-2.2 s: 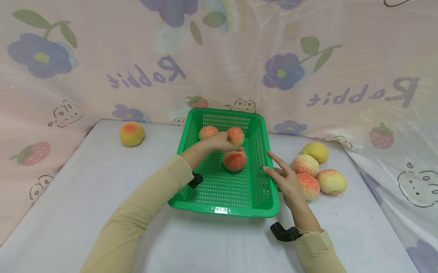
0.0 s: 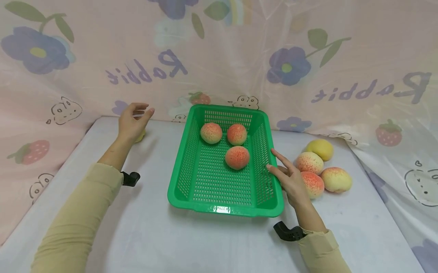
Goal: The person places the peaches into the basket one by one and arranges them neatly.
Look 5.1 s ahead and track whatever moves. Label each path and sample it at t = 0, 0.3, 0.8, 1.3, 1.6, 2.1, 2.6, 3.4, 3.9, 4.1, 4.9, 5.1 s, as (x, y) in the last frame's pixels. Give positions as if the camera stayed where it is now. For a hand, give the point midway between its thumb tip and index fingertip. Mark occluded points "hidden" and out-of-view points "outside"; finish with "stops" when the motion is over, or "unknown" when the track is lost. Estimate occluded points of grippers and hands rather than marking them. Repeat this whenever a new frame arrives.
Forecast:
yellow peach with a red patch: (135, 132) (135, 132) (135, 132) (134, 131) (134, 131) (135, 131) (137, 133) (144, 132) (152, 129) (156, 128) (169, 123) (176, 123)
left hand: (150, 106) (147, 110) (141, 113) (135, 120) (133, 121) (133, 123) (138, 126) (146, 126) (155, 123) (159, 122) (174, 118) (182, 117)

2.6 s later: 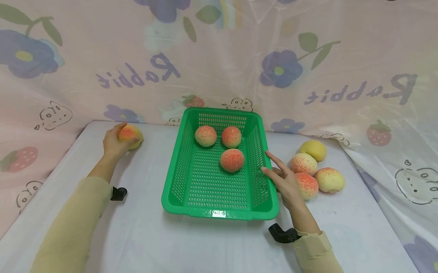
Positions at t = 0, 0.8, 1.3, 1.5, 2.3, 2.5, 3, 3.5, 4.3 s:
yellow peach with a red patch: (130, 136) (137, 136) (145, 133) (149, 132) (162, 126) (170, 126) (193, 130) (206, 131) (212, 142)
left hand: (130, 129) (139, 130) (148, 127) (152, 126) (167, 121) (175, 120) (200, 125) (211, 126) (218, 136)

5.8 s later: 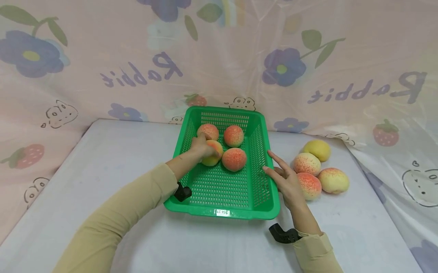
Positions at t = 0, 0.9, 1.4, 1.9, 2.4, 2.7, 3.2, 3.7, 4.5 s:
left hand: (217, 148) (215, 132) (201, 126) (185, 130) (182, 134) (181, 136) stops

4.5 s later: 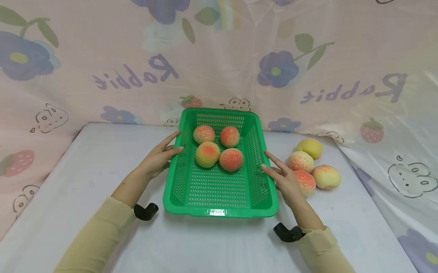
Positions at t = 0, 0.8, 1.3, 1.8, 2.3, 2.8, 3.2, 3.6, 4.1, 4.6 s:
red and pale green speckled peach: (302, 184) (302, 184) (302, 184) (302, 184) (301, 183) (301, 184) (301, 183) (299, 177) (293, 163) (281, 145)
right hand: (267, 159) (295, 162) (310, 167) (309, 173) (307, 176) (306, 178) (307, 177) (304, 171) (299, 157) (287, 138)

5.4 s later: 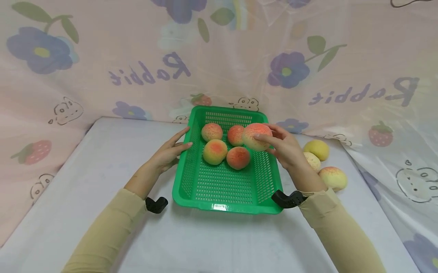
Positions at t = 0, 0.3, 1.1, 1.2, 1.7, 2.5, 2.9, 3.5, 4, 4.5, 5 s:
red and pale green speckled peach: (257, 136) (249, 139) (225, 149) (222, 151) (209, 161) (204, 175) stops
right hand: (262, 129) (253, 131) (225, 143) (223, 143) (208, 155) (204, 168) (207, 164) (223, 152) (244, 146) (269, 143) (292, 145)

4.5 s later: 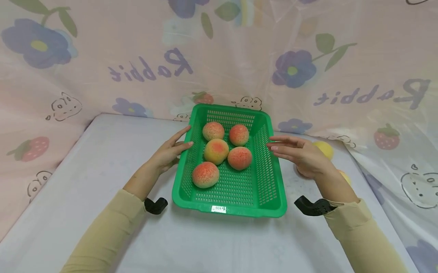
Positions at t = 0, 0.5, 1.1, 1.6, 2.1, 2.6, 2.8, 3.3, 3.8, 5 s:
cream peach with red speckles: (309, 167) (309, 167) (309, 167) (309, 167) (310, 165) (307, 165) (306, 169) (302, 170) (298, 169) (290, 151)
right hand: (273, 145) (296, 147) (309, 147) (312, 147) (311, 148) (309, 156) (309, 160) (300, 163) (298, 159) (288, 140)

